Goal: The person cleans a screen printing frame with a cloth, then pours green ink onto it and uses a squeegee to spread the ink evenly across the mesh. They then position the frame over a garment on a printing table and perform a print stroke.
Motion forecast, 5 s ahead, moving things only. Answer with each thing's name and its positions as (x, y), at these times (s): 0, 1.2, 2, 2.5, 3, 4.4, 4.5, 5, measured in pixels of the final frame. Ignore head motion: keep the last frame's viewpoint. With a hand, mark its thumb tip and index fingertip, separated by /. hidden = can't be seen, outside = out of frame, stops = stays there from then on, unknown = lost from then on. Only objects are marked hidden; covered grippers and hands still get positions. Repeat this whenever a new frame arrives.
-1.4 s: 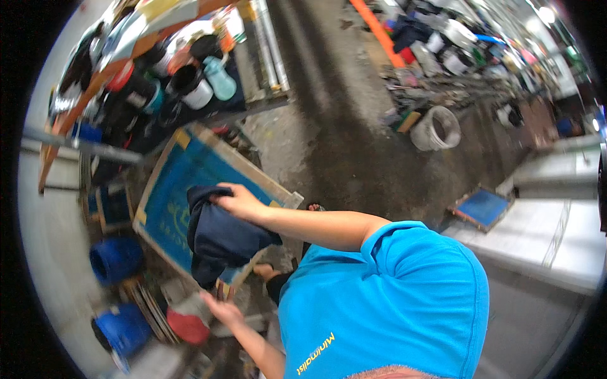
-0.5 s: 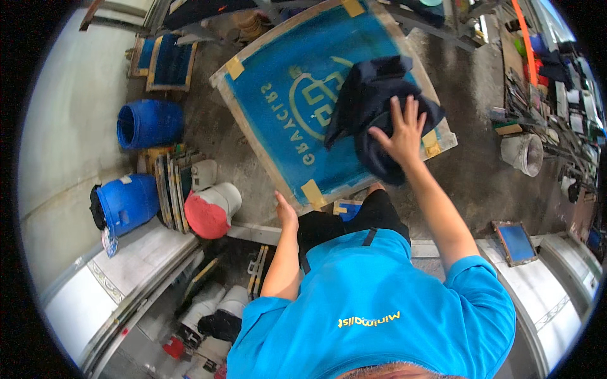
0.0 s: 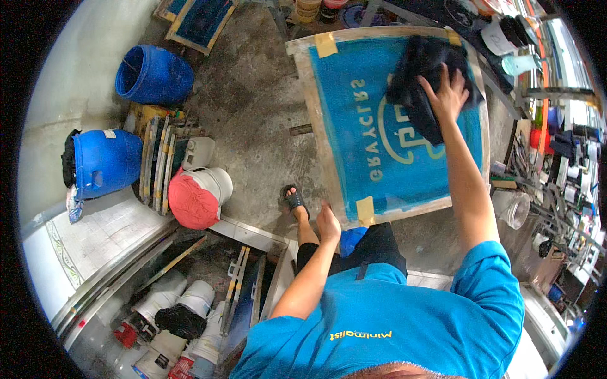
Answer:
large blue screen printing frame with logo: (403, 123) (396, 130) (390, 137) (383, 142) (385, 144) (360, 145) (361, 141) (357, 147)
dark navy cloth: (429, 83) (334, 159) (434, 186) (423, 195) (317, 193) (400, 84) (350, 91) (286, 118)
left hand: (320, 199)/(332, 205) (293, 208)/(301, 208) (288, 209)/(292, 206) (283, 210)/(287, 208) (289, 216)/(302, 212) (289, 223)/(299, 218) (293, 224)/(305, 221) (294, 221)/(300, 213)
right hand: (422, 80)/(446, 64) (344, 174)/(336, 156) (437, 201)/(439, 188) (413, 201)/(437, 190) (312, 226)/(311, 202) (379, 66)/(399, 57) (323, 91)/(338, 70) (269, 131)/(264, 116)

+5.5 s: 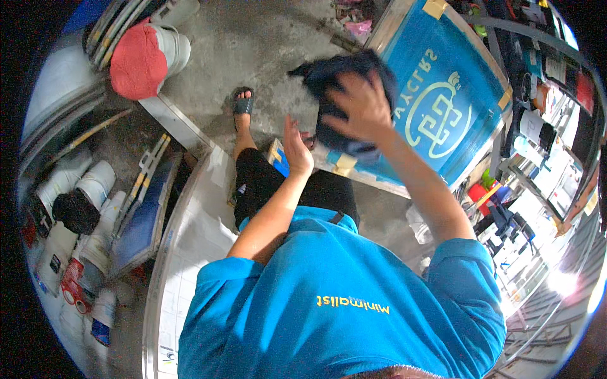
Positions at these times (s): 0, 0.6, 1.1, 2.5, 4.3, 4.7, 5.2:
large blue screen printing frame with logo: (427, 109) (425, 108) (429, 101) (421, 102) (425, 106) (430, 107) (406, 107)
dark navy cloth: (349, 99) (366, 45) (317, 72) (449, 11) (356, 55) (371, 118) (386, 58)
left hand: (292, 127)/(289, 118) (295, 131)/(292, 121) (307, 132)/(302, 121) (304, 130)/(300, 122) (288, 124)/(286, 113) (288, 131)/(280, 117) (280, 126)/(276, 116)
right hand: (329, 120)/(333, 94) (382, 52)/(380, 39) (339, 58)/(342, 51) outside (333, 71)/(345, 60) (399, 134)/(398, 116) (380, 81)/(400, 55)

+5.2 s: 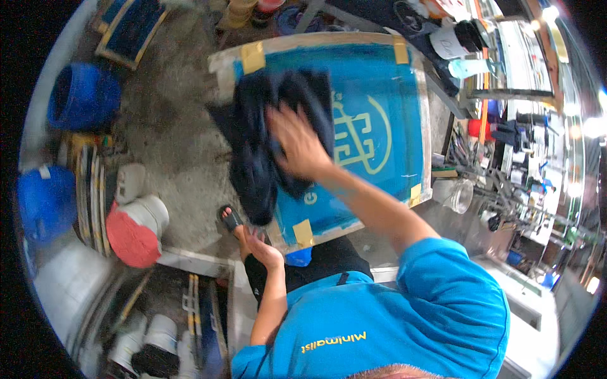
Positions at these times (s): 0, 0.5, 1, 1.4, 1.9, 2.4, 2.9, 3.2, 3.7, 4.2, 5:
large blue screen printing frame with logo: (337, 137) (320, 137) (310, 145) (303, 127) (311, 129) (346, 145) (404, 203) (469, 228) (506, 255) (494, 243) (491, 221)
dark navy cloth: (270, 133) (321, 78) (358, 81) (283, 200) (339, 195) (344, 243) (415, 286) (469, 254) (512, 240) (489, 219) (489, 202)
left hand: (252, 234)/(247, 227) (245, 236)/(244, 224) (241, 233)/(241, 226) (228, 229)/(233, 223) (242, 222)/(240, 219) (224, 227)/(212, 222) (278, 234)/(268, 243) (423, 245)/(426, 218) (483, 244)/(484, 236) (483, 225)/(479, 221) (478, 206)/(475, 203)
right hand: (283, 153)/(276, 121) (306, 47)/(320, 38) (393, 90)/(402, 72) (297, 230)/(289, 206) (324, 233)/(332, 215) (379, 227)/(367, 218) (432, 271)/(428, 246) (485, 240)/(476, 236) (515, 242)/(516, 241) (493, 216)/(493, 219) (490, 199)/(492, 197)

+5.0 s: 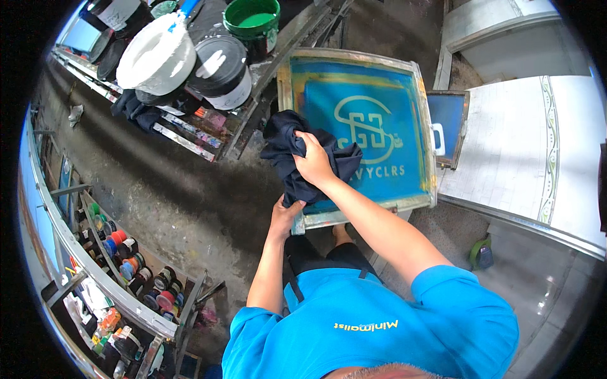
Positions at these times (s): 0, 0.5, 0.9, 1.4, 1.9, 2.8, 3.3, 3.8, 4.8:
large blue screen printing frame with logo: (360, 135) (360, 133) (383, 142) (345, 134) (347, 132) (349, 129) (347, 132) (348, 136) (351, 137)
dark navy cloth: (303, 156) (332, 196) (387, 200) (392, 177) (381, 107) (366, 180) (344, 94) (374, 96) (328, 160)
left hand: (304, 201)/(302, 192) (286, 199)/(277, 191) (359, 200)/(372, 197) (270, 143)/(271, 157) (278, 145)/(280, 166) (276, 140)/(279, 159) (277, 142)/(280, 163) (275, 142)/(276, 162) (275, 137)/(271, 156)
right hand: (297, 153)/(297, 134) (354, 200)/(346, 191) (397, 192)/(404, 176) (379, 167)/(401, 152) (366, 77)/(386, 72) (385, 183)/(388, 167) (322, 72)/(341, 68) (381, 83)/(385, 73) (317, 173)/(311, 164)

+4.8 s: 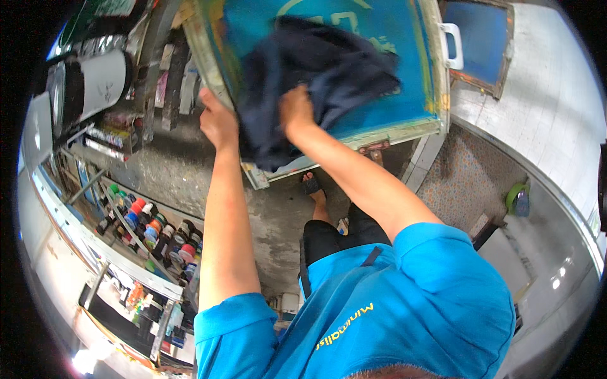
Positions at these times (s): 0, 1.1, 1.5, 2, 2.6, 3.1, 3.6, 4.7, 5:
large blue screen printing frame with logo: (327, 52) (323, 46) (324, 58) (321, 66) (321, 71) (325, 75) (330, 75) (327, 64) (328, 59)
dark navy cloth: (308, 85) (330, 100) (398, 22) (391, 65) (391, 65) (391, 65) (315, 92) (371, 139) (370, 143)
left hand: (203, 87)/(220, 103) (204, 89)/(222, 103) (205, 89)/(225, 104) (208, 87)/(232, 109) (208, 87)/(229, 108) (206, 87)/(224, 105) (205, 85)/(218, 104) stops
right hand: (290, 107)/(286, 95) (283, 123)/(305, 97) outside (333, 142)/(330, 128) (295, 152)/(296, 152) (460, 199)/(461, 185) (290, 122)/(294, 102) (372, 173)/(394, 151) (374, 179)/(388, 158)

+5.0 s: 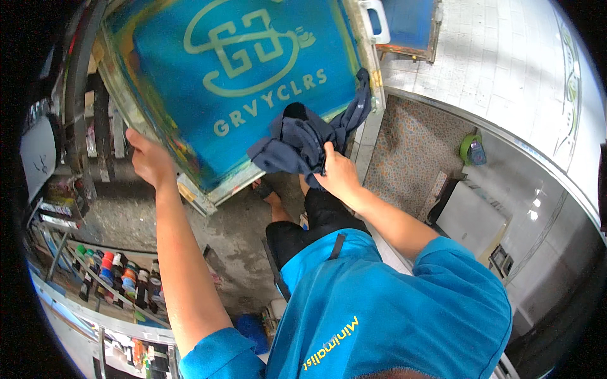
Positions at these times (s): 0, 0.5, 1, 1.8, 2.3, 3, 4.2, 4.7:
large blue screen printing frame with logo: (245, 64) (242, 62) (236, 52) (239, 59) (243, 56) (238, 58) (238, 71) (241, 63)
dark navy cloth: (305, 137) (364, 37) (384, 48) (332, 33) (270, 109) (215, 126) (271, 28) (310, 23)
left hand: (128, 128)/(147, 140) (130, 131)/(152, 143) (131, 131)/(157, 142) (131, 129)/(151, 141) (132, 129)/(152, 139) (131, 127)/(152, 139) (132, 128)/(160, 140) (131, 128)/(159, 141)
right hand: (317, 172)/(327, 149) (366, 22)/outside (402, 52)/(430, 28) (352, 49)/(351, 30) (233, 152)/(253, 118) (204, 164)/(215, 161) (222, 31)/(240, 0) (292, 26)/outside

